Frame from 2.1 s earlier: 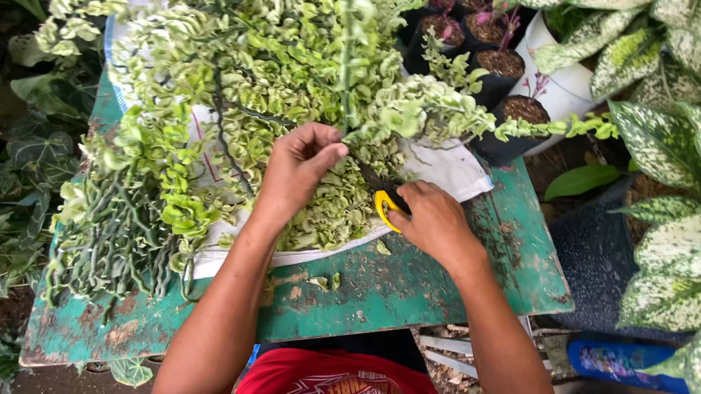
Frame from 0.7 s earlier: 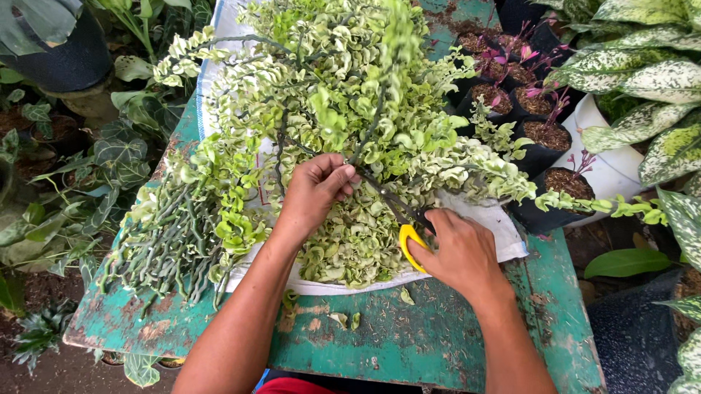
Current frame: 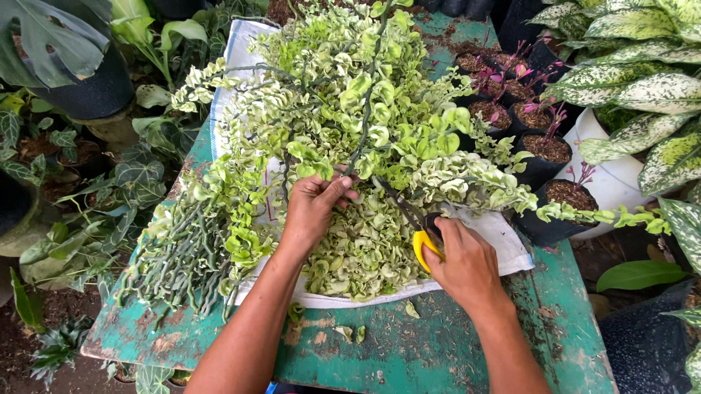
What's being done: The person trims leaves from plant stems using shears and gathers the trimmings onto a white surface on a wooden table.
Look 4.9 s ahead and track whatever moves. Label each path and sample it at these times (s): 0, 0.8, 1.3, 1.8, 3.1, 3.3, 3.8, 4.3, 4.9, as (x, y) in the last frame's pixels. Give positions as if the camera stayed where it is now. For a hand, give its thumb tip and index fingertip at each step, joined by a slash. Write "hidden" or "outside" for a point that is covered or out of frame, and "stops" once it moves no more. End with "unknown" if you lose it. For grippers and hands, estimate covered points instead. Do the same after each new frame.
yellow and black scissors: (415, 222) (411, 227) (414, 223) (404, 242) (400, 231) stops
zigzag stem with bright green curled leaves: (370, 93) (372, 105) (372, 110) (369, 113) (376, 117) (378, 115) (376, 117) (377, 118) (383, 118)
left hand: (351, 179)/(352, 182) (352, 180)/(354, 177) (352, 180)/(351, 174) (351, 182)/(351, 174) (363, 187)/(363, 180) (360, 185)/(361, 178) (359, 186)/(360, 176) (363, 189)/(363, 179) (365, 191)/(365, 182)
right hand: (425, 246)/(436, 224) (415, 246)/(432, 231) (425, 250)/(432, 238) (397, 272)/(404, 260) (398, 256)/(394, 265) (395, 261)/(394, 264) (396, 262)/(395, 262) (397, 260)/(396, 262) (400, 257)/(397, 261)

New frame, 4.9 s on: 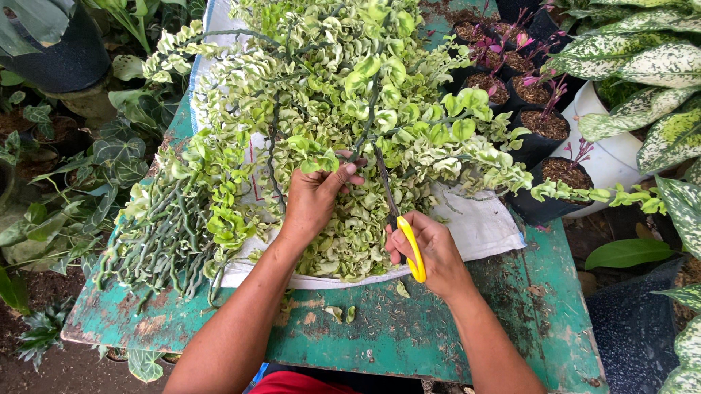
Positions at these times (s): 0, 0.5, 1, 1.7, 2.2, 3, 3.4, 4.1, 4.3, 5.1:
yellow and black scissors: (393, 210) (394, 207) (393, 208) (396, 221) (387, 223) (438, 197) (434, 200) (399, 215) (397, 214) (387, 223)
zigzag stem with bright green curled leaves: (375, 88) (376, 90) (378, 88) (367, 84) (404, 124) (413, 118) (412, 119) (421, 128) (424, 129) (388, 91)
left hand: (355, 167)/(355, 158) (352, 171)/(355, 163) (350, 169)/(354, 165) (337, 157)/(343, 159) (328, 159)/(336, 162) (323, 155)/(329, 153) (324, 155)/(330, 152) (330, 158)/(339, 153) (326, 157)/(342, 148) (329, 155)/(338, 142)
right hand: (392, 236)/(388, 240) (389, 231)/(391, 237) (382, 236)/(388, 237) (387, 253)/(396, 239) (381, 254)/(396, 243) (424, 225)/(438, 218) (422, 227)/(434, 222) (393, 246)/(408, 236) (393, 243)/(408, 236) (384, 253)/(396, 240)

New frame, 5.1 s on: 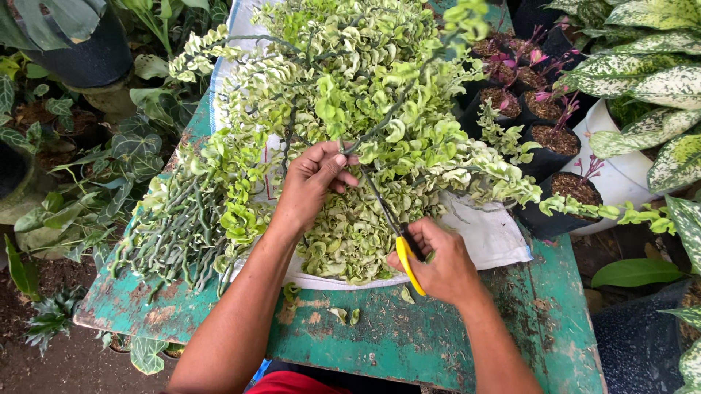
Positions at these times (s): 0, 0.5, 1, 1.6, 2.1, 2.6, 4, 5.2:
yellow and black scissors: (395, 227) (393, 225) (392, 224) (392, 226) (400, 221) (408, 217) stops
zigzag stem with bright green curled leaves: (403, 98) (433, 108) (419, 98) (418, 99) (397, 96) (429, 111) (436, 111) (408, 131)
left hand: (343, 157)/(351, 145) (351, 161)/(356, 154) (347, 159)/(355, 150) (347, 158)/(353, 149) (336, 154)/(340, 152) (337, 156)/(341, 156) (336, 158)/(344, 152) (333, 150)/(346, 159)
right hand: (391, 256)/(404, 244) (386, 256)/(401, 245) (386, 254)/(400, 243) (385, 254)/(400, 244) (392, 252)/(401, 244) (400, 247)/(418, 237) (416, 236)/(427, 230) (411, 237)/(424, 224)

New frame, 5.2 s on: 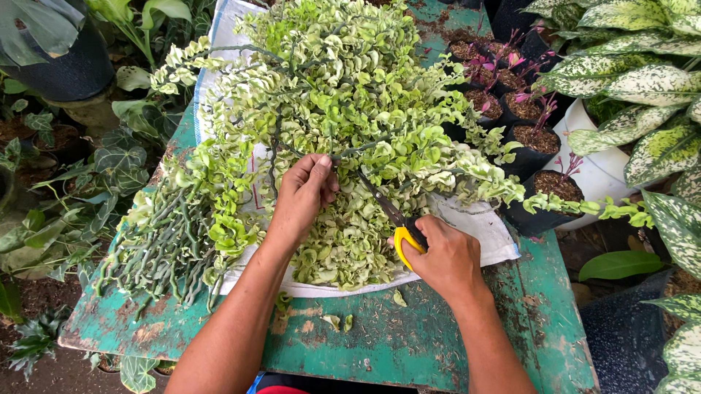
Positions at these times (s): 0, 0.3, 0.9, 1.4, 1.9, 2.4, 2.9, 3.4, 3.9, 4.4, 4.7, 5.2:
yellow and black scissors: (398, 219) (395, 219) (398, 217) (397, 217) (399, 217) (401, 214) (405, 212) (400, 214) (401, 214) (417, 211) (421, 207) (411, 215)
zigzag stem with bright green curled leaves: (394, 137) (395, 138) (392, 140) (392, 141) (394, 131) (401, 103) (411, 109) (409, 109) (410, 110) (398, 101) (398, 103) (398, 108)
left hand: (322, 159)/(335, 166) (322, 158)/(336, 168) (331, 163)/(339, 171) (329, 160)/(341, 174) (340, 171)/(342, 181) (334, 165)/(339, 167) (337, 169)/(343, 167) (335, 166)/(342, 167) (337, 166)/(343, 165) (326, 161)/(333, 159) stops
right hand: (402, 241)/(415, 228) (402, 242)/(415, 228) (401, 238)/(418, 228) (404, 238)/(418, 226) (404, 241)/(421, 222) (408, 236)/(419, 223) (410, 234)/(423, 222) (405, 236)/(416, 223) (408, 237)/(418, 223) (404, 234)/(419, 230) (408, 232)/(421, 231) (401, 244)/(407, 239)

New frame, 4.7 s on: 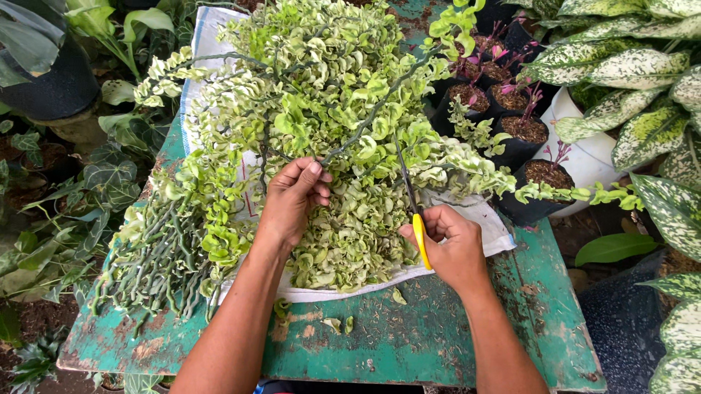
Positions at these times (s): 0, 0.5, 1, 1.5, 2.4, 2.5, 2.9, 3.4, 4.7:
yellow and black scissors: (413, 204) (404, 212) (388, 214) (389, 210) (397, 213) (396, 211) (402, 208) stops
zigzag stem with bright green curled leaves: (383, 101) (384, 106) (390, 115) (392, 116) (385, 110) (390, 116) (402, 120) (404, 118) (411, 128)
left hand: (317, 164)/(323, 163) (318, 165)/(324, 162) (322, 166)/(329, 163) (323, 167)/(330, 165) (322, 166)/(329, 170) (325, 168)/(332, 172) (331, 174)/(338, 177) (335, 176)/(340, 179) (334, 180)/(342, 176)
right hand: (402, 229)/(415, 227) (396, 242)/(401, 236) (394, 236)/(386, 251) (402, 229)/(382, 242) (396, 235)/(390, 241) (395, 233)/(387, 239) (402, 227)/(392, 234) (402, 222)/(394, 232) (434, 219)/(392, 239)

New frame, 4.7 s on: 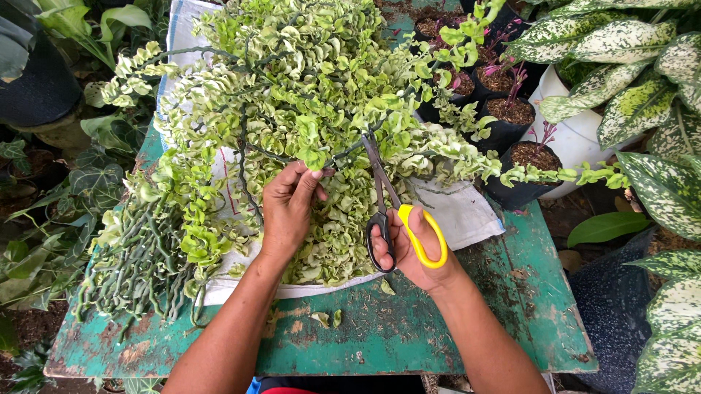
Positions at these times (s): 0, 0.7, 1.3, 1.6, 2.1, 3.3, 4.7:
yellow and black scissors: (389, 197) (374, 216) (364, 217) (362, 220) (363, 220) (372, 218) (368, 214)
zigzag stem with bright green curled leaves: (389, 114) (365, 97) (360, 98) (358, 93) (367, 92) (378, 101) (388, 114)
left hand: (314, 172)/(322, 167) (289, 158)/(296, 157) (283, 158)/(291, 155) (284, 156)/(293, 152) (289, 156)/(299, 152) (296, 160)/(306, 156) (311, 166)/(321, 159)
right hand: (416, 206)/(376, 229) (368, 250)/(378, 232) (362, 247)/(384, 229) (365, 249)/(384, 231) (365, 249)/(383, 228) (368, 251)/(388, 237) (363, 244)/(381, 235)

